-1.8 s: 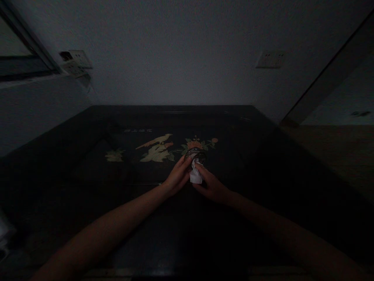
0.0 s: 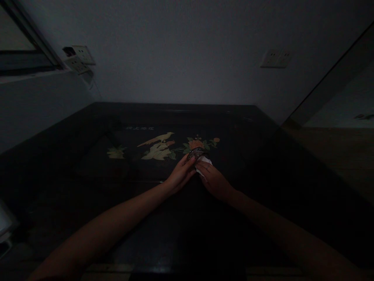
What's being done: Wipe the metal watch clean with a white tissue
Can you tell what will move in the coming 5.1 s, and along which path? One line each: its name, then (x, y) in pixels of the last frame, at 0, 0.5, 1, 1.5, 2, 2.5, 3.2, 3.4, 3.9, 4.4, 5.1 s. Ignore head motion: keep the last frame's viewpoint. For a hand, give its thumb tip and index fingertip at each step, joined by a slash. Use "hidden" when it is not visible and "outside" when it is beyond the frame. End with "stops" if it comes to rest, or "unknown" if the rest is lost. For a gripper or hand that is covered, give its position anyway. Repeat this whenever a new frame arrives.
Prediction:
white tissue: (203, 165) (199, 173) (204, 165) (208, 162) (203, 166) (200, 168) (207, 160) (206, 162) (204, 167) (201, 167) (204, 164)
left hand: (195, 158)/(197, 153) (196, 158)/(198, 152) (196, 158)/(197, 153) (196, 158)/(197, 152) (197, 159)/(198, 153) (195, 158)/(197, 153) (200, 167)/(199, 153) (204, 172)/(200, 158) (195, 160)/(200, 160) (191, 155)/(198, 153) (192, 155)/(198, 153)
right hand: (202, 175)/(192, 166) (195, 182)/(192, 162) (205, 175)/(193, 166) (205, 172)/(196, 163) (204, 177)/(193, 166) (202, 177)/(192, 166) (208, 172)/(196, 164) (207, 172)/(198, 161) (204, 176)/(196, 165) (203, 176)/(193, 166) (204, 172)/(196, 165)

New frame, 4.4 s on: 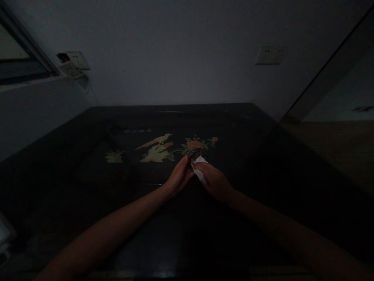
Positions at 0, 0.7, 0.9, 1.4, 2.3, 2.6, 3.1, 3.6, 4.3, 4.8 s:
left hand: (189, 156)/(196, 153) (190, 155)/(196, 154) (189, 156)/(195, 155) (196, 161)/(196, 155) stops

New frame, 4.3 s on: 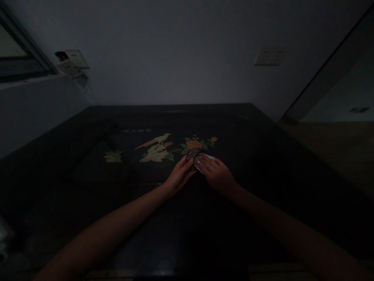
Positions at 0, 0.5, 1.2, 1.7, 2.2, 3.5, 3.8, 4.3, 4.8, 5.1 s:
white tissue: (204, 162) (201, 167) (200, 166) (205, 160) (203, 162) (203, 162) (204, 161) (199, 171) (200, 168) (202, 163)
right hand: (204, 171)/(194, 165) (201, 177)/(190, 165) (193, 180)/(191, 166) (198, 173)/(194, 162) (197, 177)/(192, 164) (203, 171)/(193, 165) (204, 170)/(194, 165) (199, 175)/(190, 166) (199, 175)/(190, 167) (204, 172)/(192, 166)

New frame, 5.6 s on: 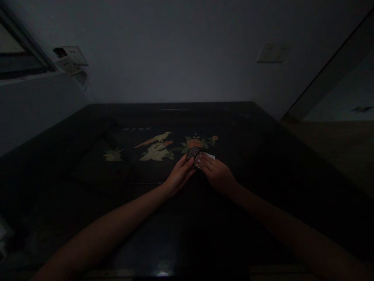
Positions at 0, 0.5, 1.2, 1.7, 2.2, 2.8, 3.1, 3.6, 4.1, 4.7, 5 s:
white tissue: (205, 160) (200, 170) (202, 164) (203, 165) (206, 168) (203, 169) (203, 170) (201, 168) (204, 167) (204, 168) (203, 170)
right hand: (204, 169)/(195, 164) (199, 175)/(192, 163) (201, 173)/(192, 165) (204, 174)/(195, 167) (209, 173)/(197, 169) (205, 176)/(195, 167) (203, 179)/(193, 168) (198, 177)/(193, 165) (202, 173)/(197, 163) (201, 175)/(196, 166) (201, 178)/(194, 167)

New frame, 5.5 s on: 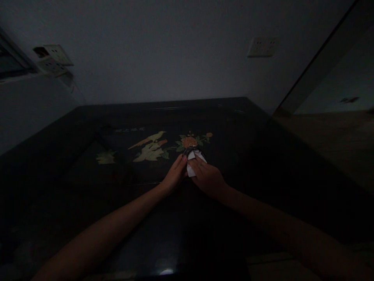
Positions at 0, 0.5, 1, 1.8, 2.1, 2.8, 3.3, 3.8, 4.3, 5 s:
right hand: (193, 173)/(187, 161) (189, 173)/(190, 158) (191, 173)/(190, 164) (189, 176)/(184, 161) (187, 176)/(187, 159) (194, 170)/(193, 166) (195, 170)/(195, 173) (192, 170)/(193, 172) (188, 177)/(190, 161) (190, 176)/(186, 164)

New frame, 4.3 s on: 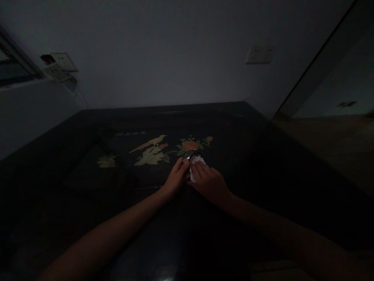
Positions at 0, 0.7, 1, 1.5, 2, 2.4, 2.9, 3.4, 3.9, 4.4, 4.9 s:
right hand: (189, 181)/(191, 165) (191, 181)/(187, 168) (192, 182)/(188, 170) (189, 179)/(190, 170) (191, 180)/(191, 163) (190, 180)/(188, 163) (192, 182)/(187, 170) (195, 179)/(190, 171) (197, 175)/(191, 167) (194, 177)/(188, 164) (196, 180)/(188, 169)

